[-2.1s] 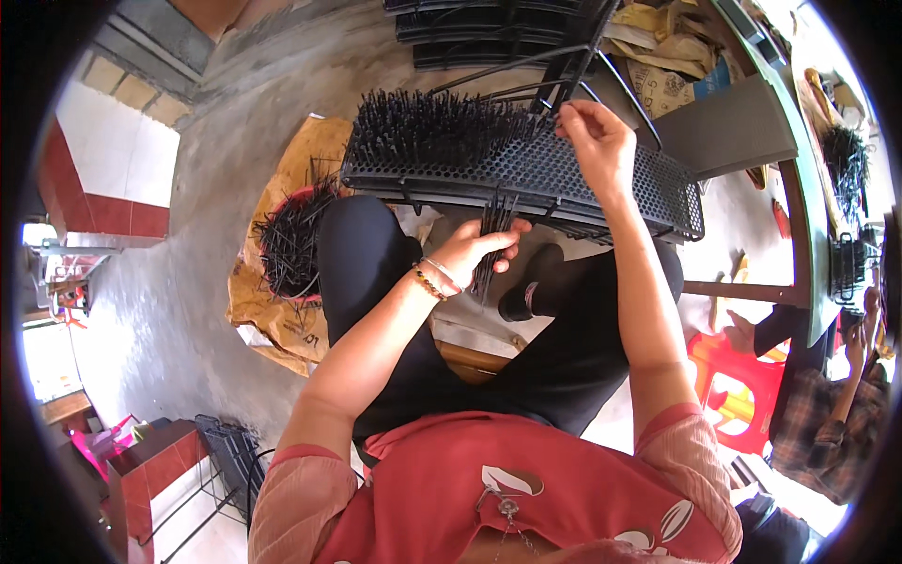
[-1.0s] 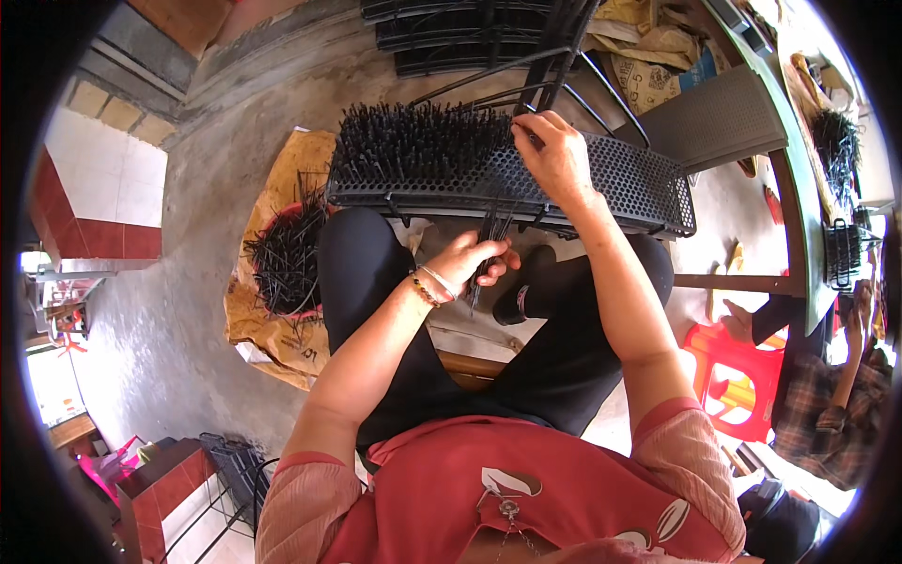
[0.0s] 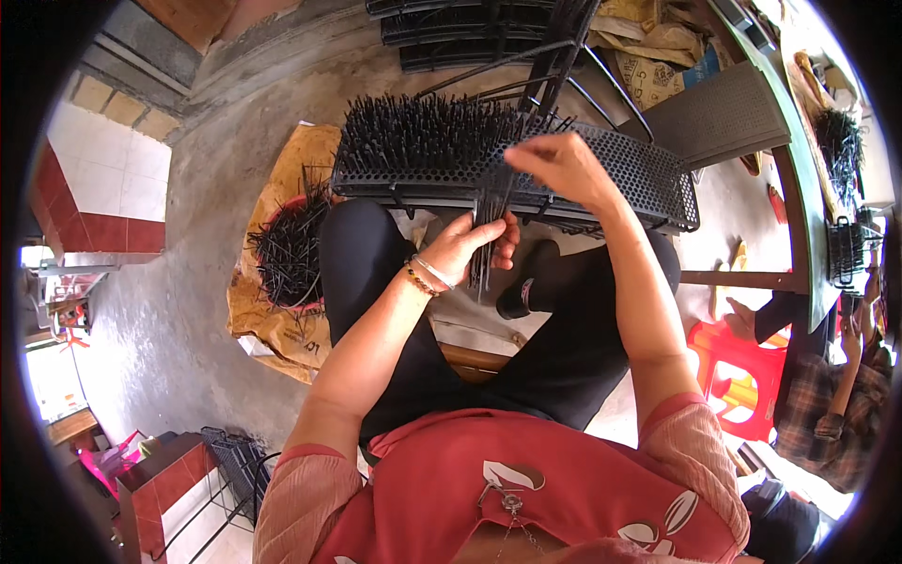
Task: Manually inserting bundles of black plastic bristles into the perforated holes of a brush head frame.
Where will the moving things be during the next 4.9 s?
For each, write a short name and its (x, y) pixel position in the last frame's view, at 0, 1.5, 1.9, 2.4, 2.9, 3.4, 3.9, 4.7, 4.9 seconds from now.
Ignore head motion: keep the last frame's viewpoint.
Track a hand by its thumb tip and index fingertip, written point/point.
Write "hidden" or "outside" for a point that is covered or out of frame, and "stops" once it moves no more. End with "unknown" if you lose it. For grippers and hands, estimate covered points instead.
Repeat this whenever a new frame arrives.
bundle of black plastic bristles: (486, 237) (505, 230) (506, 230) (507, 226) (506, 225) (504, 222) (500, 213) (504, 219) (505, 221)
black plastic bristle: hidden (548, 104) (534, 109) (525, 101) (528, 103) (547, 111) hidden hidden hidden
black plastic bristle: hidden hidden hidden hidden hidden hidden (527, 182) (554, 109) (553, 108)
left hand: (500, 225)/(514, 225) (522, 218)/(535, 229) (523, 220)/(530, 230) (523, 223)/(532, 230) (525, 223)/(531, 229) (523, 218)/(532, 223) (518, 200)/(529, 203) (522, 207)/(536, 215) (525, 210)/(537, 219)
right hand: (511, 158)/(515, 159) (560, 94)/(563, 93) (546, 98)/(549, 93) (534, 96)/(537, 87) (541, 98)/(540, 89) (553, 102)/(558, 99) (533, 162)/(531, 169) (563, 95)/(563, 91) (560, 95)/(561, 89)

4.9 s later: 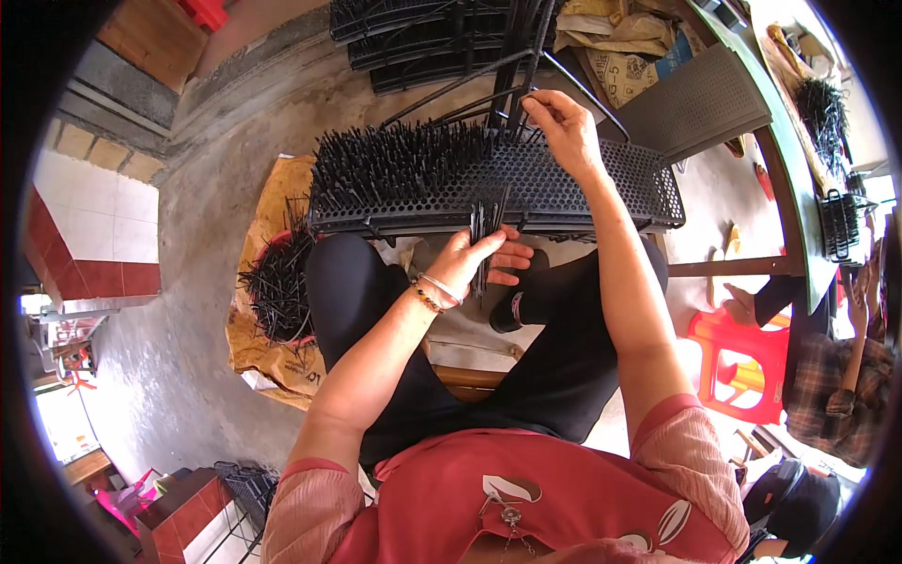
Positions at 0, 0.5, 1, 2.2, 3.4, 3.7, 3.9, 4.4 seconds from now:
black plastic bristle: (521, 120) (522, 120) (522, 121) (519, 124) (513, 120) (505, 119) (503, 118) hidden
right hand: (527, 105)/(528, 99) (529, 105)/(528, 100) (528, 106)/(527, 101) (524, 113)/(528, 105) (522, 113)/(523, 103) (513, 112)/(515, 104) (518, 113)/(522, 105) (518, 159)/(513, 163)

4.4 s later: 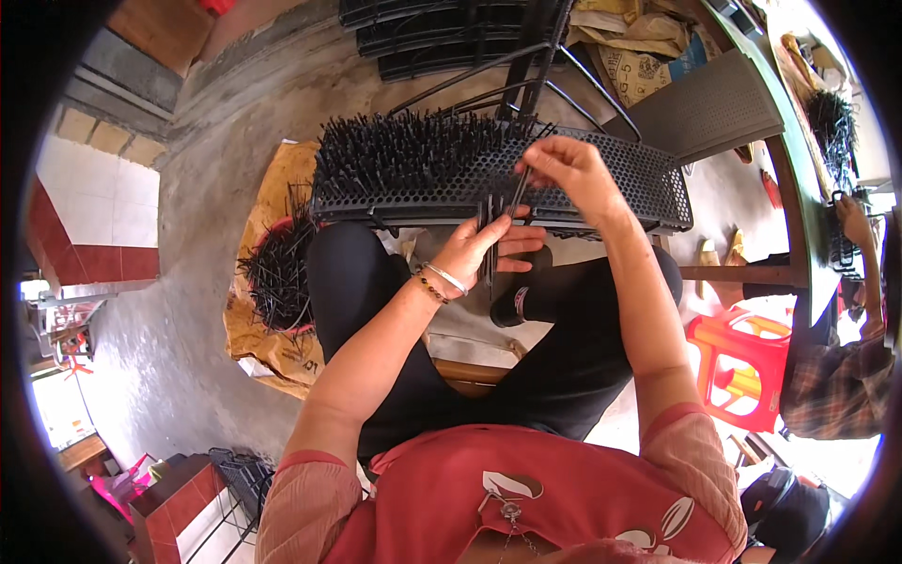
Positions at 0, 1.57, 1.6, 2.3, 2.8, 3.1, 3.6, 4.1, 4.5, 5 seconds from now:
black plastic bristle: (520, 189) (531, 118) (531, 118) (531, 118) (530, 119) (530, 119) (526, 120) (517, 113) (530, 129) hidden
right hand: (530, 153)/(524, 158) (542, 103)/(542, 100) (543, 102)/(543, 99) (541, 103)/(541, 100) (539, 105)/(538, 102) (539, 106)/(539, 99) (534, 111)/(536, 105) (531, 121)/(531, 111) (538, 123)/(539, 110) (516, 176)/(510, 180)

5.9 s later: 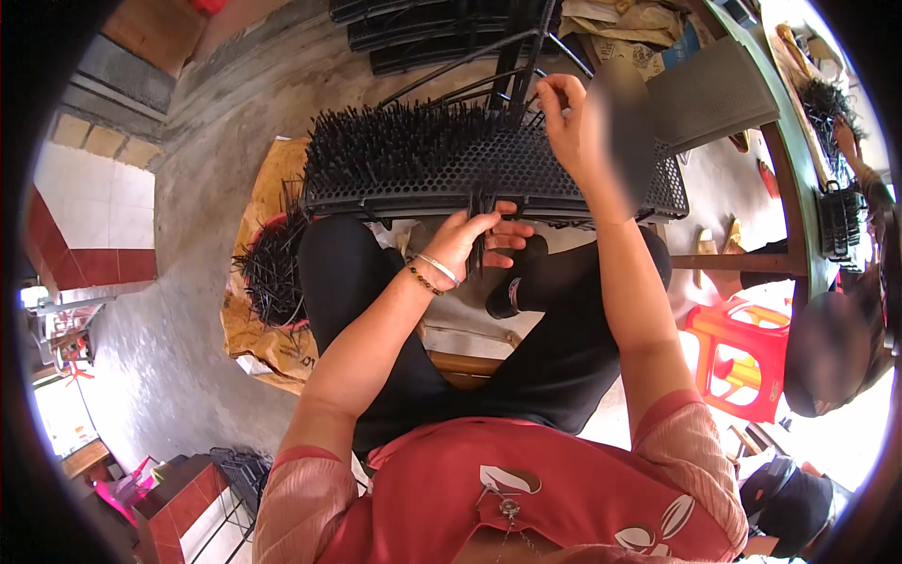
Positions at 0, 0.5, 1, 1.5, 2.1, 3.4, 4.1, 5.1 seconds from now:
black plastic bristle: (531, 107) (524, 102) (516, 102) (506, 101) (504, 101) hidden hidden hidden
black plastic bristle: hidden hidden hidden hidden hidden (540, 117) (520, 110) hidden
right hand: (544, 86)/(548, 83) (530, 89)/(536, 86) (527, 92)/(530, 85) (517, 100)/(519, 92) (513, 106)/(516, 99) (552, 93)/(557, 80) (523, 108)/(527, 94) (575, 90)/(575, 80)

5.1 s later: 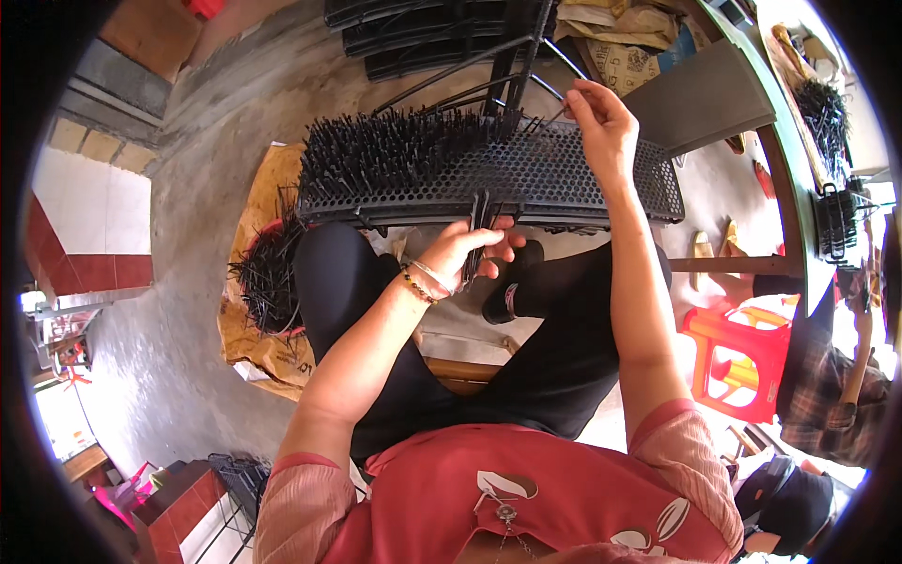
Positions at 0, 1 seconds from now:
black plastic bristle: (555, 116) (519, 113)
right hand: (569, 95)/(570, 86) (525, 107)/(530, 97)

